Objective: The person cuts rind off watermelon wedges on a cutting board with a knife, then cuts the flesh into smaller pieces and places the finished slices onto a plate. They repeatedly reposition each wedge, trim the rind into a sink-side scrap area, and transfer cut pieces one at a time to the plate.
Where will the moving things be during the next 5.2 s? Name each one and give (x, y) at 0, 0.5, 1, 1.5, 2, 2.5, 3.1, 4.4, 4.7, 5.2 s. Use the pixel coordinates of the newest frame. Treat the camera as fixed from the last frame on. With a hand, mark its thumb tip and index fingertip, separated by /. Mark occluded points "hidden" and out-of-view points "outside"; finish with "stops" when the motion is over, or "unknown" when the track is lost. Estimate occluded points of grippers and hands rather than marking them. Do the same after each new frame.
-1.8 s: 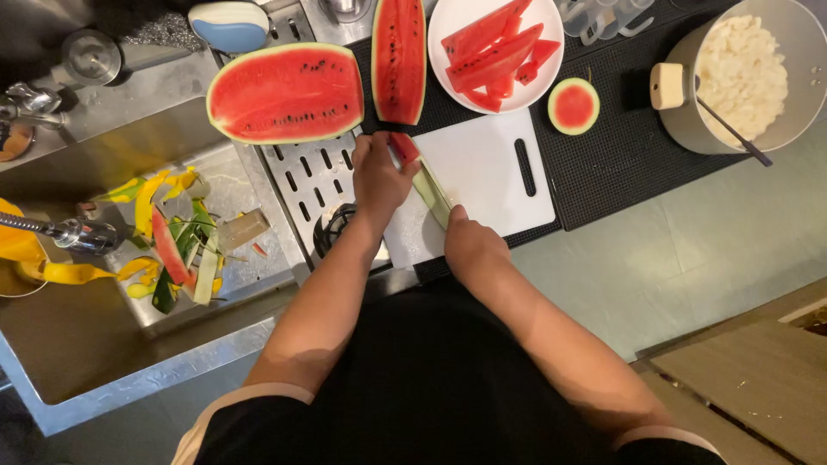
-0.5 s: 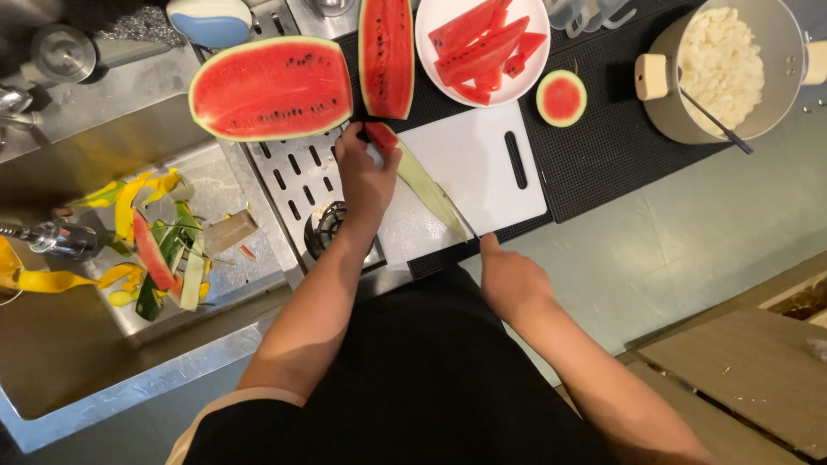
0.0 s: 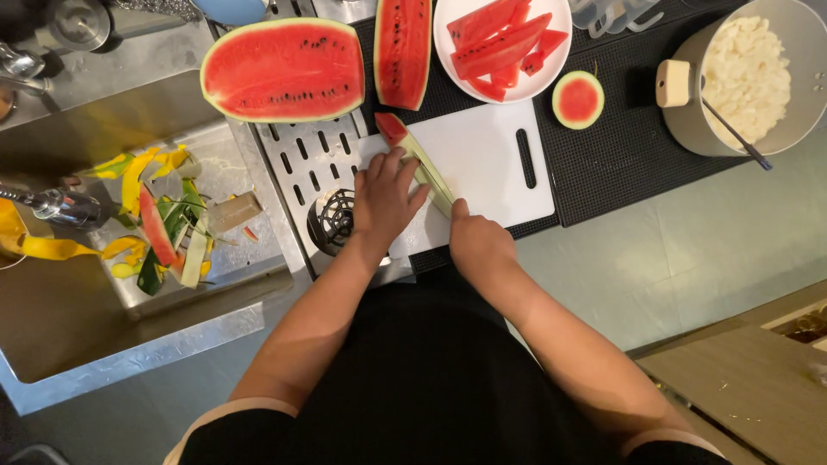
chef's knife with black handle: (447, 198) (447, 193) (446, 193) (464, 221) (475, 235) (499, 234) (461, 204) (460, 203) (472, 221) (486, 235)
left hand: (425, 189)/(413, 162) (427, 188)/(414, 160) (429, 190)/(415, 159) (431, 193)/(414, 159) (437, 200)/(414, 159) (439, 193)/(409, 157) (437, 192)/(419, 164) (440, 191)/(420, 162) (438, 191)/(419, 164) (443, 200)/(417, 162)
right hand: (467, 232)/(467, 211) (466, 226)/(465, 216) (463, 224)/(461, 216) (488, 257)/(484, 245) (499, 272)/(499, 260) (522, 274)/(523, 267) (484, 241)/(482, 226) (481, 237)/(481, 225) (497, 254)/(497, 245) (520, 278)/(519, 268)

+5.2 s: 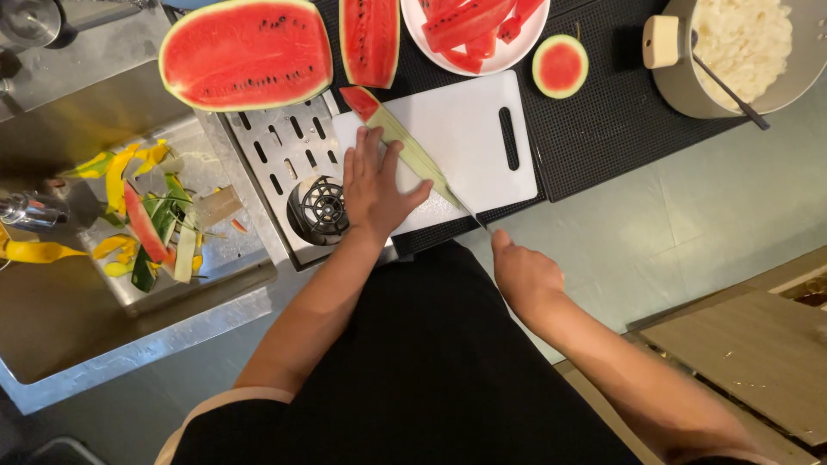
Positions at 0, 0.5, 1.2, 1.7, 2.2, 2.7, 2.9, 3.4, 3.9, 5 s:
chef's knife with black handle: (474, 217) (476, 213) (447, 196) (446, 196) (445, 194) (461, 209) (464, 213) (477, 225) (489, 219) (461, 194)
left hand: (427, 184)/(397, 145) (422, 180)/(401, 150) (423, 180)/(405, 151) (422, 179)/(405, 151) (422, 181)/(404, 153) (420, 181)/(405, 153) (419, 180)/(402, 152) (432, 189)/(398, 146) (430, 182)/(401, 149) (427, 178)/(413, 161)
right hand: (511, 259)/(510, 250) (506, 249)/(507, 240) (475, 231)/(473, 217) (473, 228)/(472, 219) (468, 223)/(469, 217) (490, 245)/(487, 233) (492, 248)/(491, 239) (513, 268)/(510, 256) (514, 258)/(522, 256) (490, 229)/(488, 219)

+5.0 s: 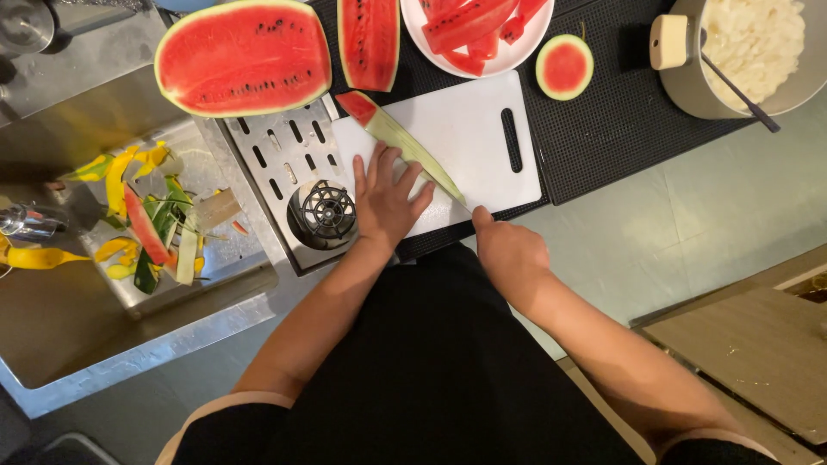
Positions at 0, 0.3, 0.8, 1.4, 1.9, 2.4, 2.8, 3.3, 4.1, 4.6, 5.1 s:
chef's knife with black handle: (465, 205) (461, 205) (475, 217) (493, 195) (510, 175) (498, 164) stops
watermelon rind strip with red tip: (402, 142) (402, 142) (403, 143) (405, 143) (403, 157) (400, 167) (421, 144) (422, 167) (436, 182) (411, 164) (409, 158)
left hand: (430, 186)/(417, 168) (431, 186)/(417, 167) (431, 185)/(416, 167) (430, 182)/(416, 165) (364, 140)/(370, 127) (346, 182)/(357, 149) (412, 181)/(400, 154) (406, 161)/(404, 148) (419, 208)/(428, 196) (396, 192)/(402, 176) (390, 182)/(388, 152)
right hand: (495, 238)/(493, 227) (488, 238)/(489, 229) (506, 253)/(502, 240) (557, 291)/(550, 272) (514, 209)/(521, 185) (464, 187)/(471, 167) (485, 151)/(491, 135) (444, 221)/(445, 210) (477, 112)/(476, 99) (454, 165)/(443, 163) (425, 184)/(422, 185)

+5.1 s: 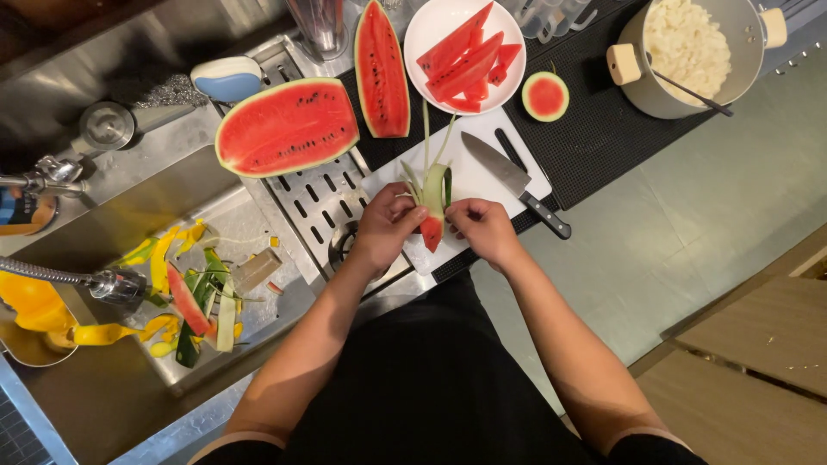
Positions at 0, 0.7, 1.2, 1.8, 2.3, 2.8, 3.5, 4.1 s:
watermelon rind strip with red tip: (434, 191) (432, 193) (439, 203) (433, 216) (426, 210) (405, 190) (429, 170) (425, 160)
left hand: (423, 211)/(416, 189) (411, 208)/(419, 194) (420, 224)/(420, 201) (423, 229)/(425, 213) (424, 233)/(419, 225) (412, 211)/(415, 204) (428, 192)/(426, 184) (424, 188)/(426, 182)
right hand: (450, 211)/(446, 213) (447, 215)/(448, 217) (444, 208)/(443, 206) (438, 218)/(438, 224) (429, 223)/(440, 227) (447, 215)/(446, 215) (433, 192)/(435, 179) (422, 180)/(431, 167)

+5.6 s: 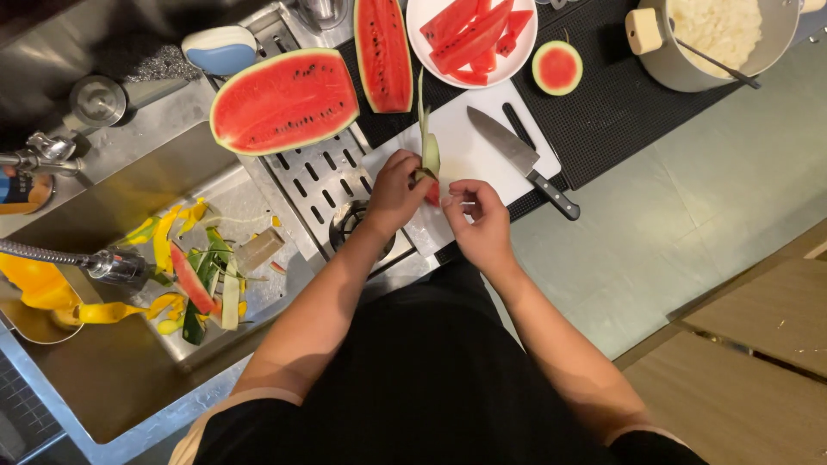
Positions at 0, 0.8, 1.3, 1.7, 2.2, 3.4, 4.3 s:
watermelon rind strip with red tip: (429, 158) (416, 151) (412, 153) (417, 152) (429, 166) (448, 174) (434, 178)
left hand: (430, 178)/(423, 168) (425, 188)/(416, 175) (419, 182)/(418, 169) (427, 190)/(424, 171) (428, 193)/(432, 185) (433, 199)/(436, 183) (449, 221)/(427, 179)
right hand: (444, 202)/(451, 187) (437, 183)/(440, 171) (442, 209)/(443, 199) (449, 206)/(453, 189) (456, 179)/(450, 151) (466, 169)/(469, 169) (461, 172)/(454, 173)

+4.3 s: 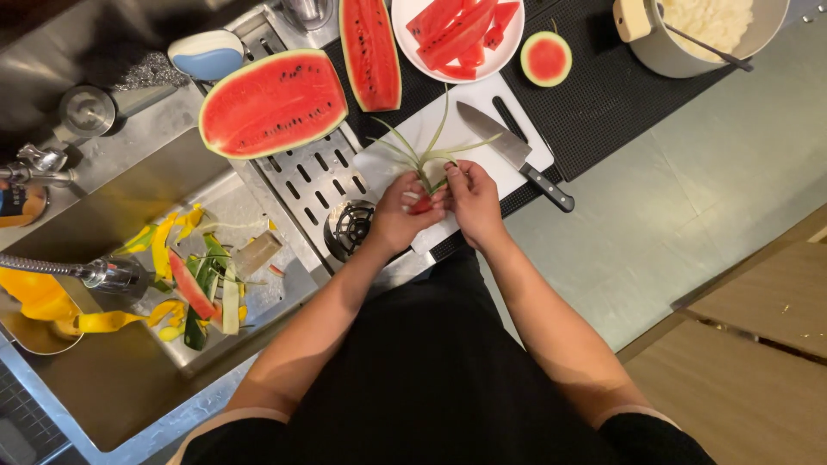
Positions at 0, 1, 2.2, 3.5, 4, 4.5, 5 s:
chef's knife with black handle: (512, 152) (512, 152) (512, 152) (509, 158) (461, 212) (457, 212) (451, 188)
watermelon rind strip with red tip: (425, 176) (437, 189) (433, 201) (405, 177) (422, 189) stops
left hand: (442, 218)/(419, 176) (443, 224)/(430, 196) (439, 230)/(426, 200) (418, 180)/(411, 177) (437, 186)/(436, 195) (442, 192)/(447, 198) (440, 193)/(440, 197)
right hand: (452, 168)/(445, 169) (453, 187)/(448, 196) (439, 207)/(438, 210) (527, 197)/(534, 175) (456, 246)/(464, 244) (456, 251)/(466, 248) (454, 224)/(468, 225)

